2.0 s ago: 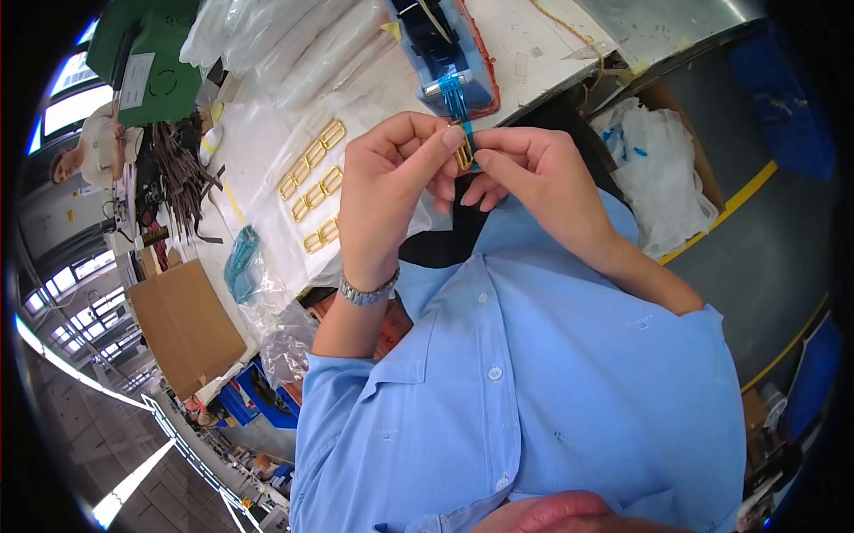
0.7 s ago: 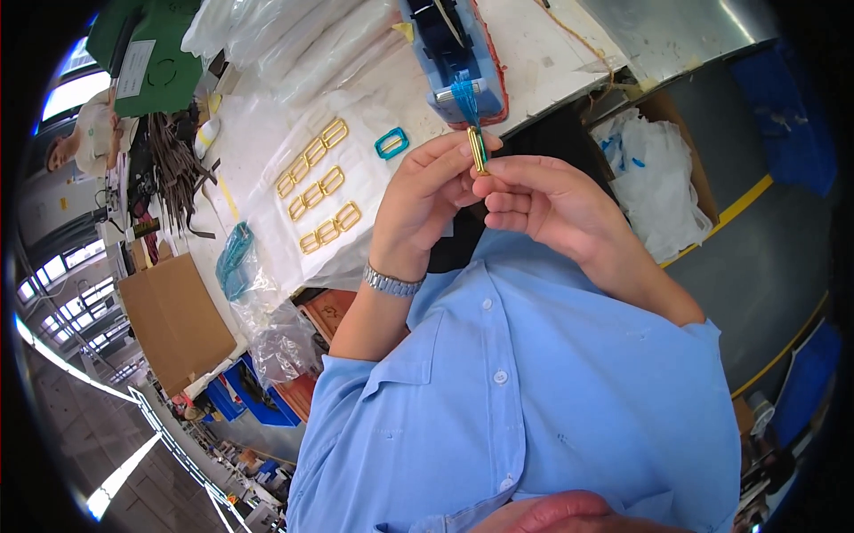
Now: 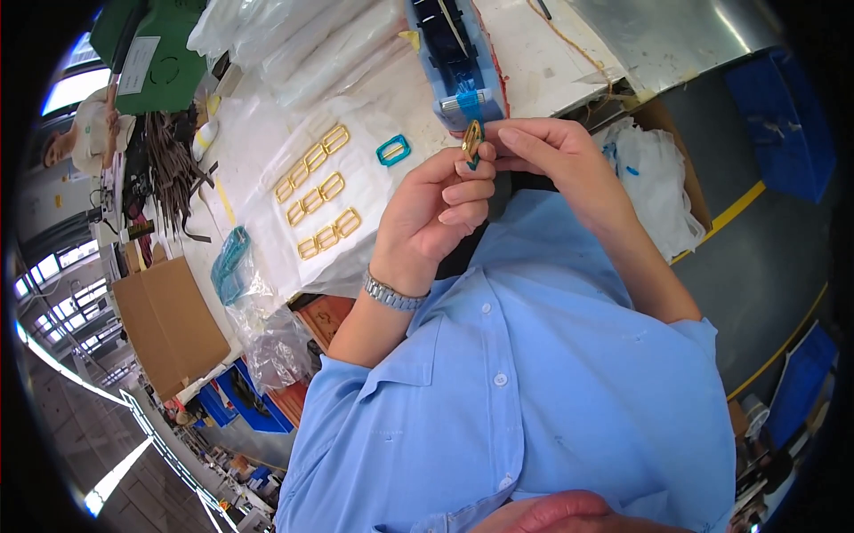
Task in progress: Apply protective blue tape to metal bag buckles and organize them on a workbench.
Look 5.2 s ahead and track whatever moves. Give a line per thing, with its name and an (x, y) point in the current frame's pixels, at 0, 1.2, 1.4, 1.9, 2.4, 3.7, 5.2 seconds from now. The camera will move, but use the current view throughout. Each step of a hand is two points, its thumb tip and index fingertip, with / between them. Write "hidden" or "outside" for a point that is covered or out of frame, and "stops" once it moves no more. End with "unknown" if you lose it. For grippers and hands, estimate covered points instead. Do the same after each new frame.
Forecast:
gold metal buckle: (472, 144) (469, 148) (469, 143) (464, 142) (456, 141) (458, 136) (390, 160)
left hand: (461, 146)/(480, 148) (468, 165)/(467, 165) (464, 136)/(467, 151) (460, 131)/(456, 155) (452, 164)/(442, 141) (457, 135)/(447, 127) (395, 171)/(385, 139)
right hand: (509, 130)/(480, 132) (494, 166)/(467, 170) (495, 150)/(467, 154) (480, 126)/(462, 134) (481, 127)/(459, 134) (477, 118)/(453, 127) (452, 188)/(434, 179)

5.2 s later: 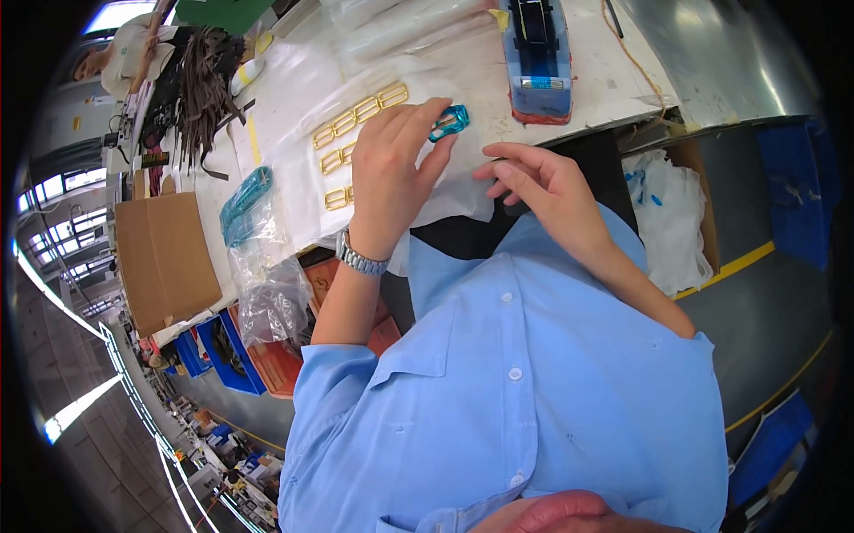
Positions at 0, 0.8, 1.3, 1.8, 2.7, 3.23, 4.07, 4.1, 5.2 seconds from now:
gold metal buckle: (392, 96) (392, 96) (380, 80) (493, 71) (538, 156) (543, 149) (541, 148) (542, 148) (538, 122)
blue protective tape strip: (540, 83) (540, 83) (540, 83) (534, 81) (549, 112) (552, 104) (545, 100) (546, 101) (544, 90)
left hand: (448, 138)/(449, 103) (372, 114)/(371, 106) (376, 91)/(372, 81) (476, 71)/(481, 69) (536, 146)/(535, 156) (542, 136)/(537, 149) (518, 129)/(530, 139) (522, 133)/(536, 142) (524, 125)/(543, 128)
right hand: (504, 165)/(485, 155) (473, 218)/(443, 181) (589, 68)/(578, 59) (531, 69)/(534, 71) (554, 165)/(533, 152) (563, 162)/(537, 157) (563, 159)/(540, 163) (563, 160)/(540, 163) (558, 105)/(518, 108)

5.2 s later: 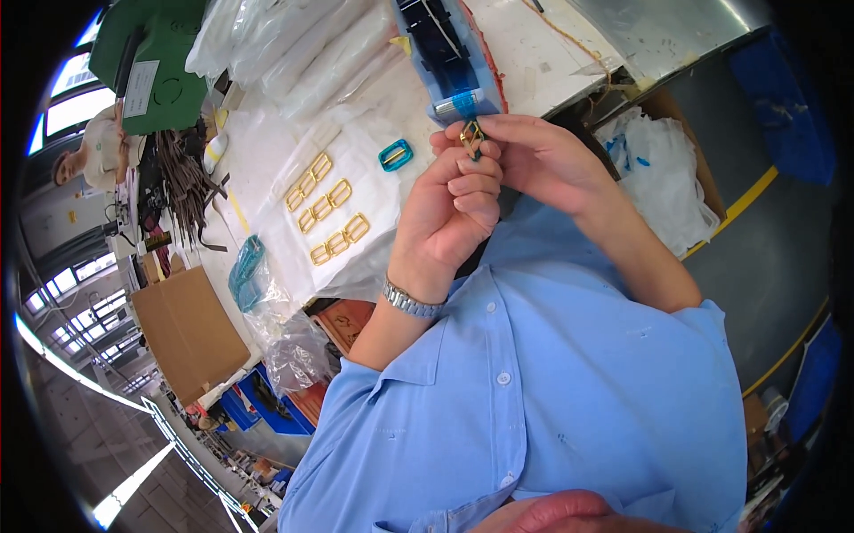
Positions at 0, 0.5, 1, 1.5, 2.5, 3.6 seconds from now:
left hand: (463, 144)/(480, 142) (469, 144)/(485, 142) (466, 157)/(457, 143) (468, 136)/(473, 151) (459, 165)/(442, 141) (447, 127)/(445, 123)
right hand: (488, 113)/(451, 129) (490, 117)/(469, 139) (493, 128)/(461, 133) (496, 152)/(473, 162) (481, 132)/(462, 140) (495, 127)/(469, 135)

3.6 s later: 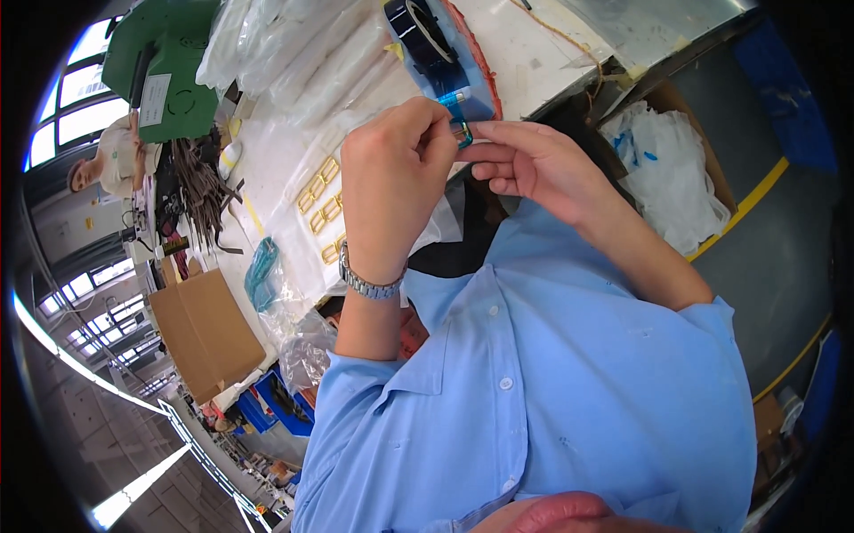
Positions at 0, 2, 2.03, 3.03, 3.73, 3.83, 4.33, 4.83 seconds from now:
gold metal buckle: (460, 135) (463, 139) (464, 140) (485, 211) (422, 176) (396, 161) stops
left hand: (439, 128)/(438, 124) (449, 122)/(449, 140) (449, 122)/(449, 141) (476, 195)/(480, 205) (428, 189)/(410, 162) (405, 174)/(391, 148) (357, 178)/(347, 164) (351, 201)/(345, 193)
right hand: (487, 125)/(463, 135) (486, 130)/(466, 141) (486, 124)/(464, 135) (495, 194)/(488, 189) (452, 184)/(437, 173) (447, 204)/(428, 177) (475, 224)/(446, 202) (479, 70)/(473, 71)

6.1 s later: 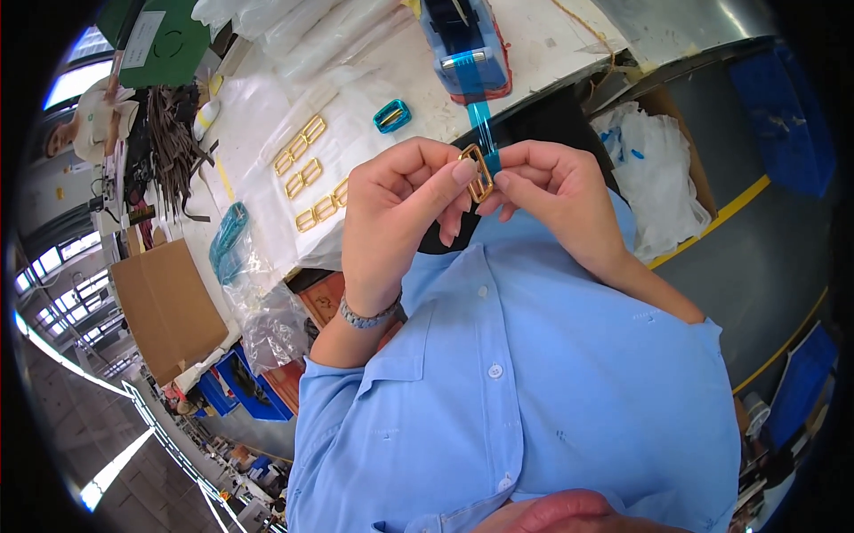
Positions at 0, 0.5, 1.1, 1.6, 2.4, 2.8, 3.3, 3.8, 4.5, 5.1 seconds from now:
gold metal buckle: (476, 173) (487, 163) (485, 159) (493, 159) (483, 136) (480, 134) (480, 127) (466, 122) (465, 109) (461, 103)
blue protective tape strip: (479, 120) (473, 99) (472, 96) (475, 98) (472, 87) (470, 86) (471, 83) (467, 83) (459, 72) (459, 68)
left hand: (465, 163)/(468, 171) (480, 142)/(480, 157) (473, 140)/(474, 156) (479, 145)/(499, 146) (472, 150)/(489, 143) (472, 150)/(491, 141) (480, 157)/(500, 161) (466, 136)/(465, 137) (460, 98)/(461, 126) (448, 128)/(433, 105)
right hand: (501, 176)/(483, 167) (510, 165)/(485, 167) (507, 167)/(484, 168) (515, 164)/(494, 174) (511, 112)/(483, 125) (499, 112)/(472, 130) (497, 118)/(466, 131) (496, 130)/(464, 135) (483, 92)/(460, 93) (479, 91)/(458, 97)

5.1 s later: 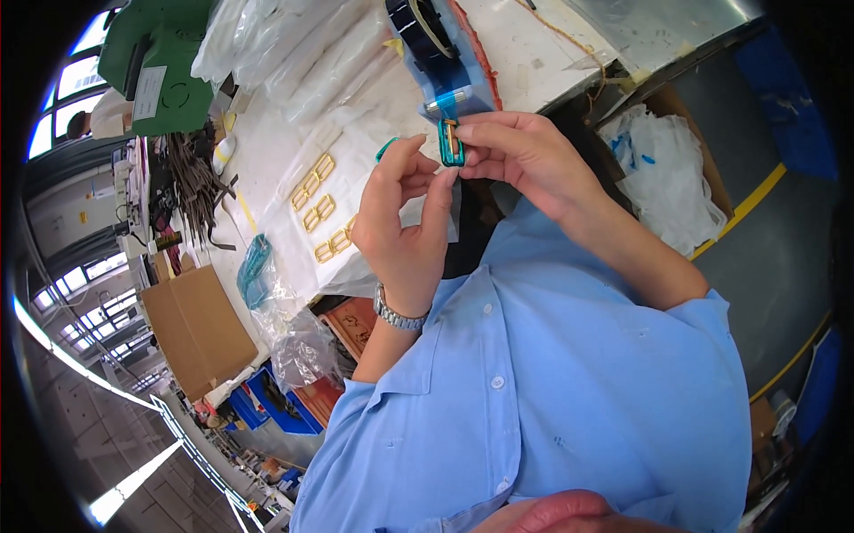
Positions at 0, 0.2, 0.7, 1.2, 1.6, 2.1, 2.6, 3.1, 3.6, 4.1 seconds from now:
gold metal buckle: (451, 143) (449, 143) (454, 136) (454, 138) (456, 146) (459, 146) (465, 133) (446, 130) (473, 196) (478, 193)
left hand: (443, 166)/(426, 147) (446, 164)/(434, 145) (441, 138)/(438, 133) (434, 133)/(431, 131) (446, 161)/(438, 157) (453, 145)/(452, 153) (449, 128)/(447, 144) (434, 116)/(423, 136) (465, 178)/(456, 195) (474, 215)/(465, 194)
right hand: (469, 126)/(451, 133) (473, 128)/(453, 135) (474, 138)/(453, 140) (467, 119)/(449, 135) (479, 135)/(452, 145) (487, 151)/(466, 153) (480, 115)/(461, 123) (447, 115)/(440, 129) (482, 184)/(480, 198) (487, 200)/(490, 216)

